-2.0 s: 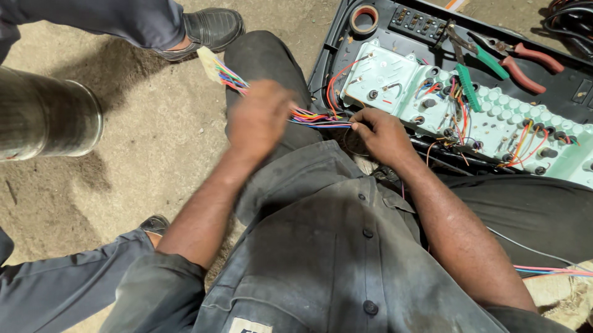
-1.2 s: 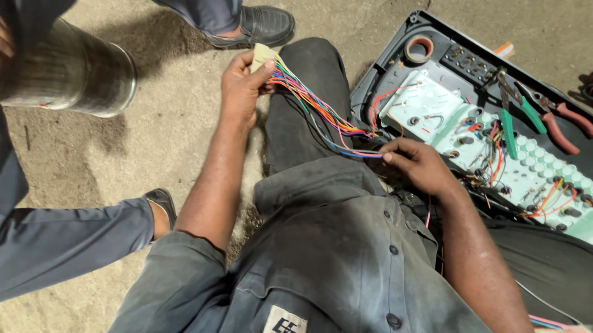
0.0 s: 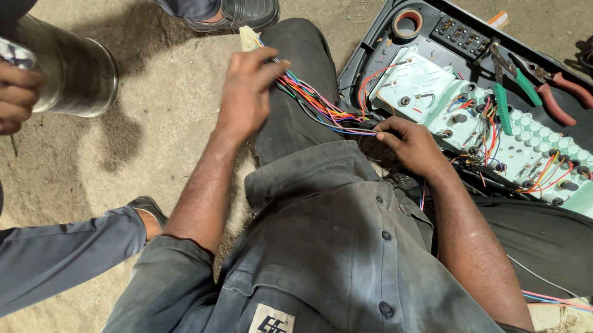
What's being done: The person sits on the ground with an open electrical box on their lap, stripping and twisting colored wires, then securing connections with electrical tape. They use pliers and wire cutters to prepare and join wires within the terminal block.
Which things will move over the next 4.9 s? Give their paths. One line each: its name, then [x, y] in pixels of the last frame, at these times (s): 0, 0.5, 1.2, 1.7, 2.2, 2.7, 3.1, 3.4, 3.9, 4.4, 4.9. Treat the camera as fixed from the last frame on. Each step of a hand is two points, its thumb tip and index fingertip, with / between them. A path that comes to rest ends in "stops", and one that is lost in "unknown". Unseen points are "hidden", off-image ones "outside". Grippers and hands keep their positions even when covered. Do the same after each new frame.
multicolored wire bundle with cream connector: [304, 96] [311, 94] [294, 83] stops
green-handled wire stripper: [506, 76] [506, 76] [506, 76] [506, 76] [506, 76] [506, 76] [506, 76] [503, 73] [556, 93] [383, 159] [377, 166]
left hand: [266, 83]/[286, 67] [271, 83]/[289, 74] [344, 118]/[345, 115] [345, 115]/[348, 114] [352, 116]/[350, 115] [356, 118]/[355, 114] [365, 123]/[363, 121] [363, 121]/[362, 119] [368, 117]/[362, 113] [373, 116]/[369, 113] [370, 127]/[370, 124]
right hand: [378, 137]/[378, 132] [387, 123]/[390, 118] [384, 127]/[387, 119] [388, 132]/[384, 121] [389, 134]/[382, 123] [386, 144]/[389, 129] [485, 97]/[533, 68] [474, 94]/[522, 67] [541, 113]/[527, 81] [379, 154]/[370, 153] [357, 184]/[373, 149]

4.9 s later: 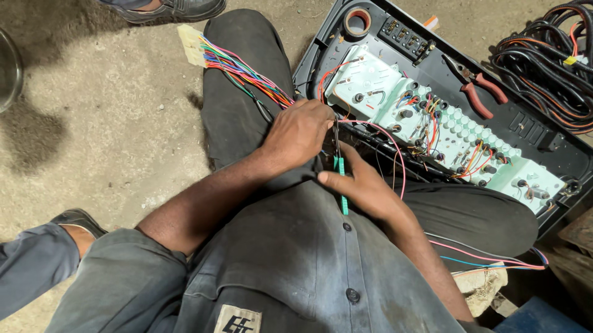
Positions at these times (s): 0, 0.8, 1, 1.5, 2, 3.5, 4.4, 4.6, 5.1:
green-handled wire stripper: [339, 160] [340, 155] [345, 151] [345, 158] [337, 150] [335, 146] [334, 156] [334, 149] [348, 143]
left hand: [329, 122]/[329, 119] [325, 122]/[323, 120] [327, 121]/[325, 120] [324, 115]/[327, 107] [315, 117]/[315, 110] [318, 124]/[313, 117] [315, 128]/[307, 122] [320, 132]/[305, 122] [311, 111]/[309, 110]
right hand: [320, 179]/[332, 143] [335, 176]/[341, 133] [338, 168]/[341, 132] [332, 184]/[337, 160] [328, 175]/[339, 148] [332, 169]/[339, 154] [331, 182]/[329, 171] [331, 177]/[324, 169] [340, 176]/[328, 157]

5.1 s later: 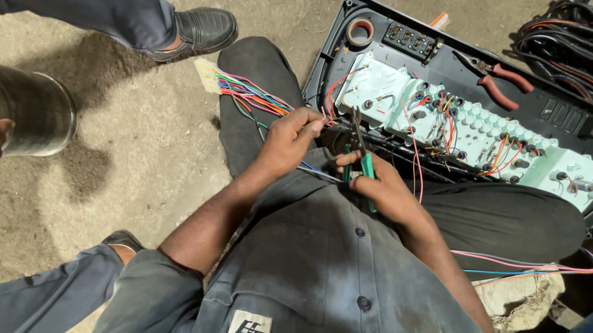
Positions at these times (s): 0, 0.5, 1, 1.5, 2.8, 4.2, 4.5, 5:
green-handled wire stripper: [359, 151] [346, 157] [345, 160] [360, 145] [399, 55] [399, 48] stops
red-handled long-nose pliers: [494, 77] [494, 77] [494, 77] [494, 77] [494, 77] [414, 129] [358, 140] [351, 140]
left hand: [322, 123]/[320, 121] [322, 130]/[321, 125] [331, 145]/[316, 134] [334, 129]/[310, 128] [322, 134]/[320, 125] [322, 120]/[322, 118] [326, 127]/[326, 123] [324, 127]/[320, 127]
right hand: [356, 183]/[343, 165] [350, 184]/[359, 156] [350, 185]/[352, 175] [358, 167]/[348, 155] [417, 48]/[432, 46] [401, 154]/[387, 145] [351, 168]/[358, 144] [354, 158]/[358, 139]

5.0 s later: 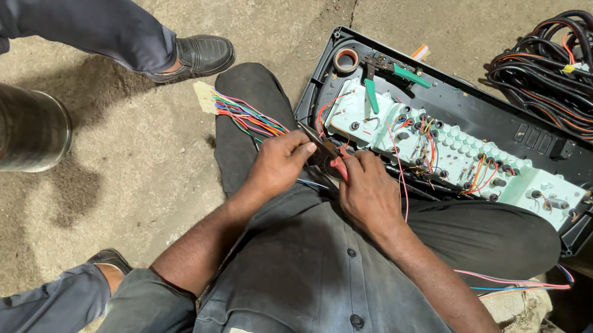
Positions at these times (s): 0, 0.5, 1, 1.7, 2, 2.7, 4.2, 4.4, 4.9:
multicolored wire bundle with cream connector: [254, 120] [251, 118] [255, 115] [257, 120] [263, 121] [262, 123] [267, 123] stops
red-handled long-nose pliers: [337, 157] [315, 169] [414, 123] [468, 87] [468, 93] stops
left hand: [312, 146]/[309, 146] [294, 142]/[292, 152] [306, 153]/[294, 150] [314, 162]/[314, 154] [309, 165]/[314, 155] [300, 166]/[300, 160] [317, 160]/[314, 160] [318, 159]/[314, 157] [322, 164]/[316, 164]
right hand: [341, 175]/[345, 158] [331, 195]/[319, 191] [395, 154]/[397, 147] [434, 111]/[453, 100] [343, 148]/[343, 142] [319, 150]/[326, 143] [331, 160]/[328, 161] stops

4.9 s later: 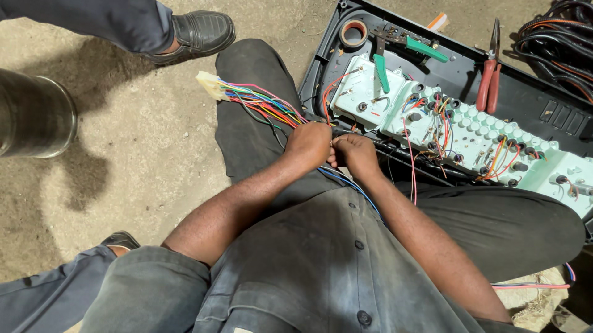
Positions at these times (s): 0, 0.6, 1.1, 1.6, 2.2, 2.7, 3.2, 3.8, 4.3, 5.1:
multicolored wire bundle with cream connector: [271, 105] [271, 106] [271, 107] [272, 105] [273, 106] [273, 106] [259, 105] [265, 112] [250, 102] [261, 108]
left hand: [328, 148]/[322, 148] [325, 145]/[321, 143] [325, 144]/[325, 142] [326, 145]/[328, 140] [327, 142]/[332, 136] [328, 139]/[332, 137] [323, 139]/[324, 138] [301, 130]/[302, 125] [308, 129]/[309, 121] [322, 134]/[327, 130]
right hand: [336, 141]/[331, 147] [336, 148]/[336, 140] [339, 138]/[336, 142] [337, 148]/[339, 140] [340, 146]/[340, 140] [340, 136]/[333, 144] [328, 137]/[324, 143] [318, 117]/[307, 123] [304, 127]/[304, 131] [332, 141]/[330, 145]

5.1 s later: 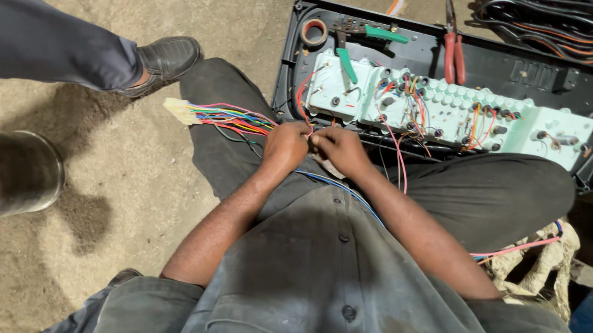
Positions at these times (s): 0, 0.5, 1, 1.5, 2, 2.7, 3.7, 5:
left hand: [305, 133]/[309, 129] [311, 134]/[313, 129] [311, 136]/[313, 134] [311, 145]/[306, 145] [195, 104]/[170, 79] [197, 117]/[177, 99] [213, 139]/[211, 134] [236, 146]/[240, 133]
right hand: [316, 139]/[315, 143] [318, 131]/[315, 140] [319, 132]/[315, 142] [316, 133]/[310, 136] [320, 131]/[321, 126] [314, 122]/[318, 111] [307, 161]/[304, 153] [311, 158]/[308, 144]

